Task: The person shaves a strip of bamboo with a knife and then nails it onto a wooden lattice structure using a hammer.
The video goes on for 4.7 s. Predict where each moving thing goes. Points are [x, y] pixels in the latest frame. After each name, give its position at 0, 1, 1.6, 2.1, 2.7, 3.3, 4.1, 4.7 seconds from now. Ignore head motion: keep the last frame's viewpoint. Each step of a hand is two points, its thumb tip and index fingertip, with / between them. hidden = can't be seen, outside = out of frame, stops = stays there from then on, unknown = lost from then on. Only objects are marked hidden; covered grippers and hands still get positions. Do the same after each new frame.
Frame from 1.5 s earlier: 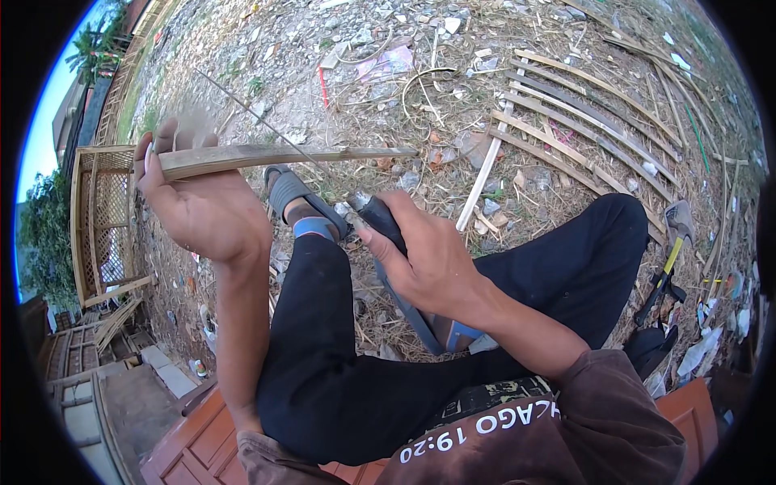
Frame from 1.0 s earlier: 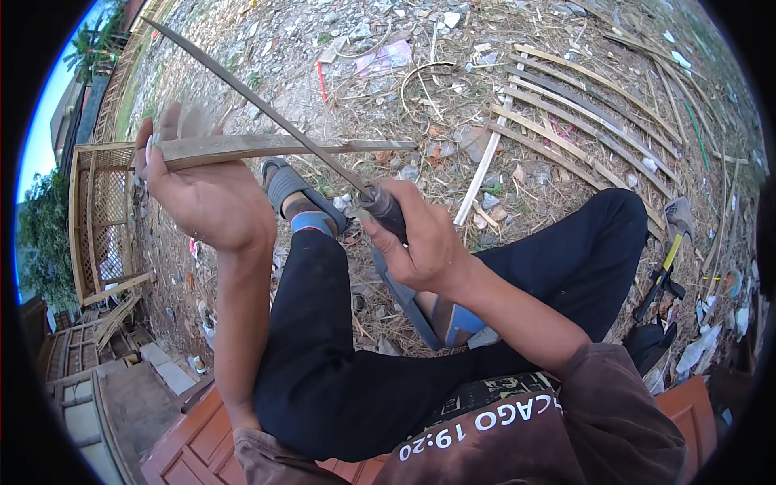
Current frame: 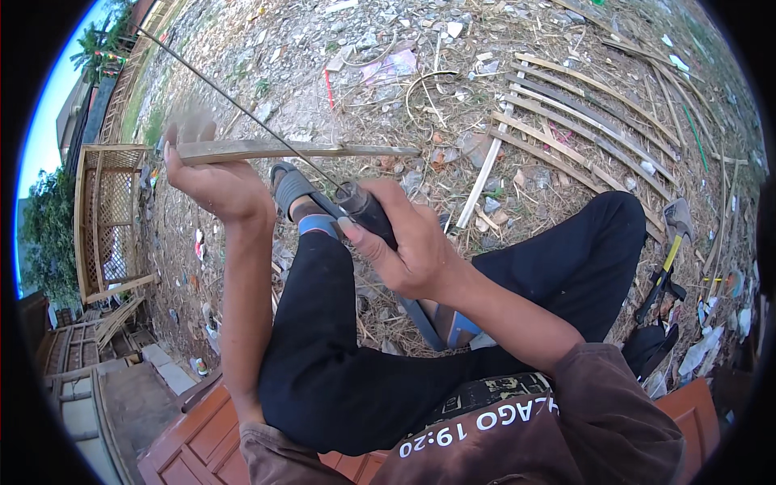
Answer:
bamboo strip: [285, 149] [309, 152] [304, 155] [308, 152] [316, 137] [305, 144] [312, 140] [306, 148]
long knife with black handle: [291, 148] [303, 153] [325, 165] [337, 150] [337, 144] [324, 144] [331, 153] [334, 147]
left hand: [167, 150]/[175, 118] [170, 159]/[184, 116] [175, 161]/[186, 125] [169, 156]/[183, 107] [177, 130]/[204, 120] [169, 144]/[199, 135] [168, 136]/[199, 128] [158, 151]/[195, 142]
right hand: [351, 230]/[361, 197] [352, 213]/[367, 186] [366, 214]/[381, 199] [375, 212]/[389, 197] [369, 204]/[385, 195] [359, 202]/[375, 189] [379, 204]/[391, 193] [371, 209]/[385, 197]

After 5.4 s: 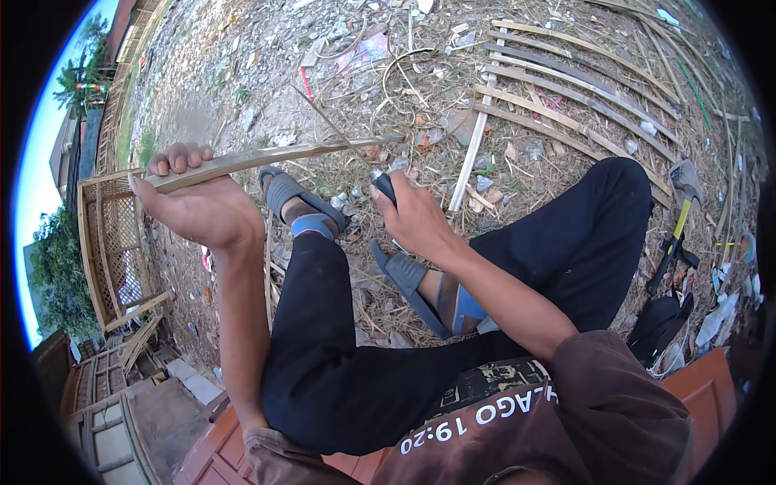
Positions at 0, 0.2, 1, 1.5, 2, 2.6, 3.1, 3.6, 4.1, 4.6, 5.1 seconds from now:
bamboo strip: [273, 155] [259, 167] [245, 194] [249, 197] [251, 199] [251, 199] [253, 206] [258, 206] [254, 207] [248, 203] [254, 201]
long knife with black handle: [352, 147] [367, 157] [369, 178] [385, 185] [353, 189] [397, 199] [373, 207] [367, 194] [333, 197] [289, 203] [284, 199]
left hand: [131, 182]/[163, 167] [89, 230]/[123, 199] [103, 267]/[145, 211] [111, 271]/[147, 220] [109, 271]/[142, 220] [109, 267]/[143, 221] [123, 250]/[148, 244] [118, 266]/[151, 250] [129, 259]/[151, 253] [123, 257]/[153, 246] [123, 268]/[164, 245]
right hand: [379, 193]/[392, 185] [393, 197]/[407, 189] [396, 215]/[406, 205] [402, 215]/[414, 210] [399, 227]/[409, 218] [416, 233]/[429, 226] [397, 238]/[409, 233] [387, 218]/[397, 211] [366, 233]/[380, 226] [326, 238]/[341, 226] [326, 242]/[341, 221]

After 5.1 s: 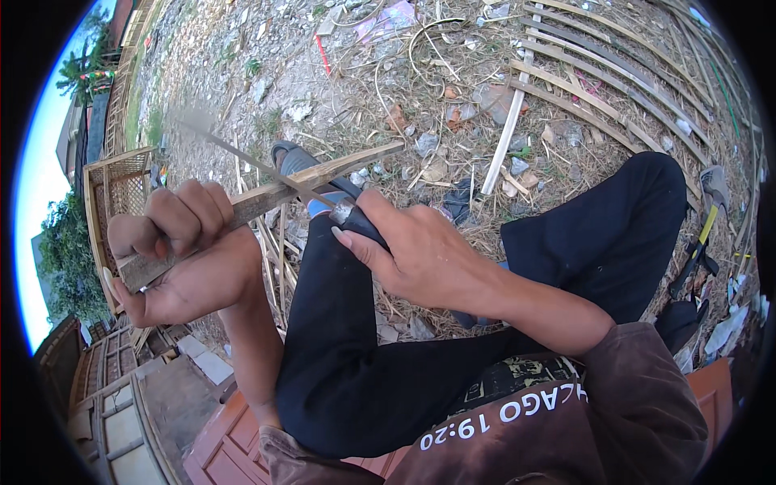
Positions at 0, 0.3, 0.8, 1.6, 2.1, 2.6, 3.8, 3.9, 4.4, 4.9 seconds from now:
bamboo strip: [264, 196] [269, 195] [271, 193] [276, 192] [273, 185] [269, 190] [264, 195] [260, 195] [253, 194] [248, 197]
long knife with black handle: [299, 189] [330, 178] [328, 179] [378, 166] [392, 168] [385, 183] [408, 183] [409, 181] [268, 209] [281, 196]
left hand: [114, 288]/[159, 255] [115, 291]/[161, 253] [107, 292]/[155, 249] [109, 284]/[149, 248] [107, 265]/[149, 237] [110, 262]/[145, 241] [120, 264]/[151, 247] [117, 265]/[148, 245] [109, 262]/[145, 233] [113, 287]/[148, 233]
right hand: [349, 239]/[365, 214] [361, 216]/[380, 202] [375, 226]/[401, 220] [400, 196]/[416, 194] [411, 197]/[424, 196] [414, 198]/[429, 197] [433, 215]/[446, 212] [428, 209]/[440, 205] [322, 264]/[338, 240] [337, 248]/[358, 225]

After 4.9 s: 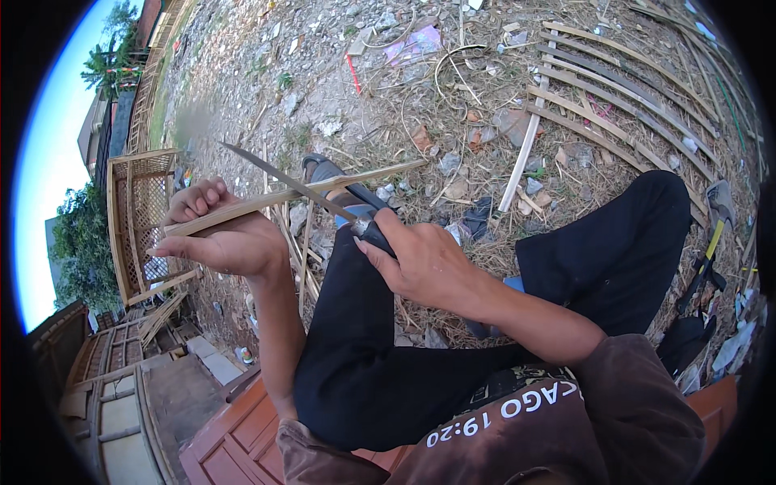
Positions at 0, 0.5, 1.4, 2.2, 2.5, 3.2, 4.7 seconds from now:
long knife with black handle: [318, 199] [383, 196] [345, 200] [424, 186] [421, 183] [440, 190] [365, 204]
left hand: [150, 262]/[189, 218] [155, 274]/[192, 216] [155, 262]/[189, 216] [157, 255]/[193, 207] [156, 260]/[191, 211] [151, 255]/[185, 206] [156, 233]/[196, 226]
right hand: [366, 249]/[386, 230] [407, 226]/[426, 223] [382, 243]/[401, 230] [435, 206]/[451, 205] [444, 210]/[457, 208] [451, 212]/[464, 212] [393, 244]/[409, 237]

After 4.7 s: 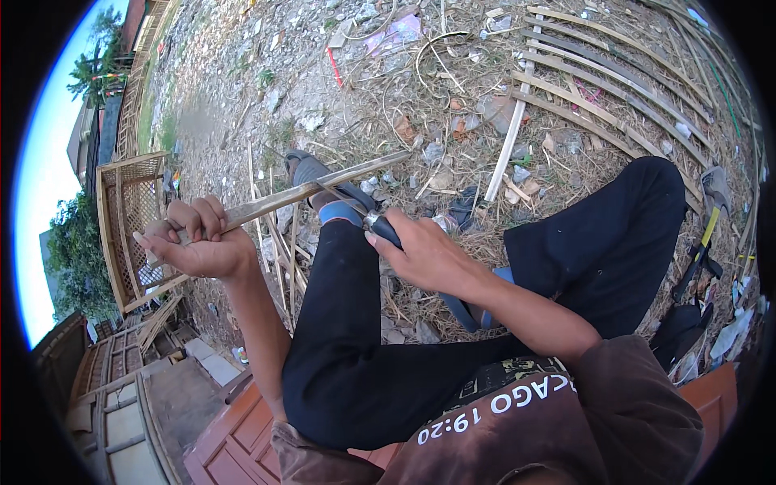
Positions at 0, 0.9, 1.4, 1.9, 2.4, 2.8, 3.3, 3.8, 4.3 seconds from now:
bamboo strip: [279, 199] [278, 206] [283, 208] [282, 212] [283, 213] [283, 202] [283, 199] [297, 229] [377, 227]
long knife with black handle: [346, 200] [279, 222] [286, 207] [319, 191] [290, 201] [305, 205] [426, 171] [469, 120] [509, 166]
left hand: [138, 244]/[176, 233] [144, 245]/[178, 243] [155, 245]/[187, 250] [165, 244]/[191, 248] [171, 241]/[192, 219] [151, 242]/[175, 228] [151, 240]/[170, 215] [107, 285]/[128, 282] [189, 162]/[214, 155]
right hand: [375, 239]/[393, 231] [330, 270]/[349, 251] [341, 253]/[358, 233] [366, 235]/[383, 218] [351, 245]/[368, 228] [359, 247]/[375, 230] [438, 194]/[451, 196] [465, 177]/[471, 162] [532, 255]/[529, 249]

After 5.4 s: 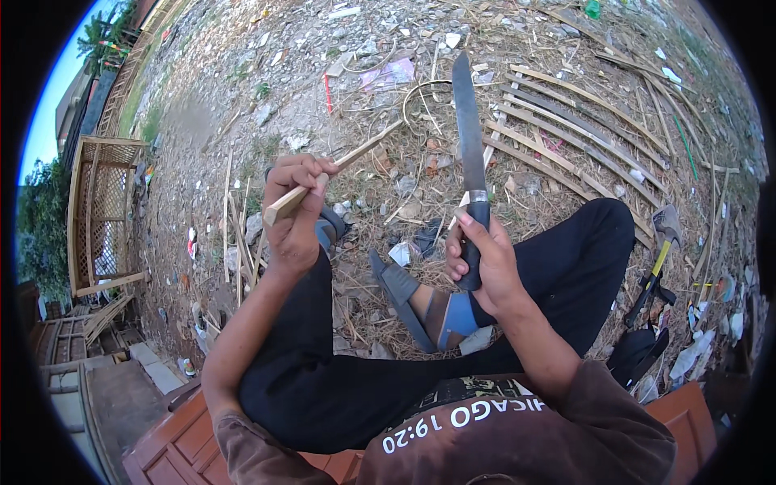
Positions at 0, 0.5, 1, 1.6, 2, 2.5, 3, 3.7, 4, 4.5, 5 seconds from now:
bamboo strip: [339, 164] [279, 192] [332, 232] [333, 239] [335, 238] [339, 229] [351, 226] [330, 224] [329, 220] [333, 219] [278, 213]
long knife with black handle: [473, 164] [488, 173] [425, 226] [370, 220] [334, 250] [386, 218] [394, 209] [377, 209] [360, 218] [400, 209] [361, 206]
left hand: [319, 184]/[310, 180] [124, 215]/[163, 215] [212, 301]/[224, 283] [200, 305]/[221, 295] [191, 295]/[214, 294] [199, 267]/[233, 268] [219, 276]/[248, 277] [189, 262]/[218, 260] [189, 248]/[216, 254] [193, 252]/[228, 254] [153, 225]/[185, 235]
right hand: [466, 214]/[461, 221] [482, 226]/[486, 232] [438, 259]/[446, 252] [397, 272]/[405, 261] [392, 279]/[397, 266] [411, 269]/[414, 261] [415, 256]/[417, 244] [400, 260]/[404, 252] [405, 259]/[409, 247] [414, 258]/[416, 249] [380, 245]/[386, 232]

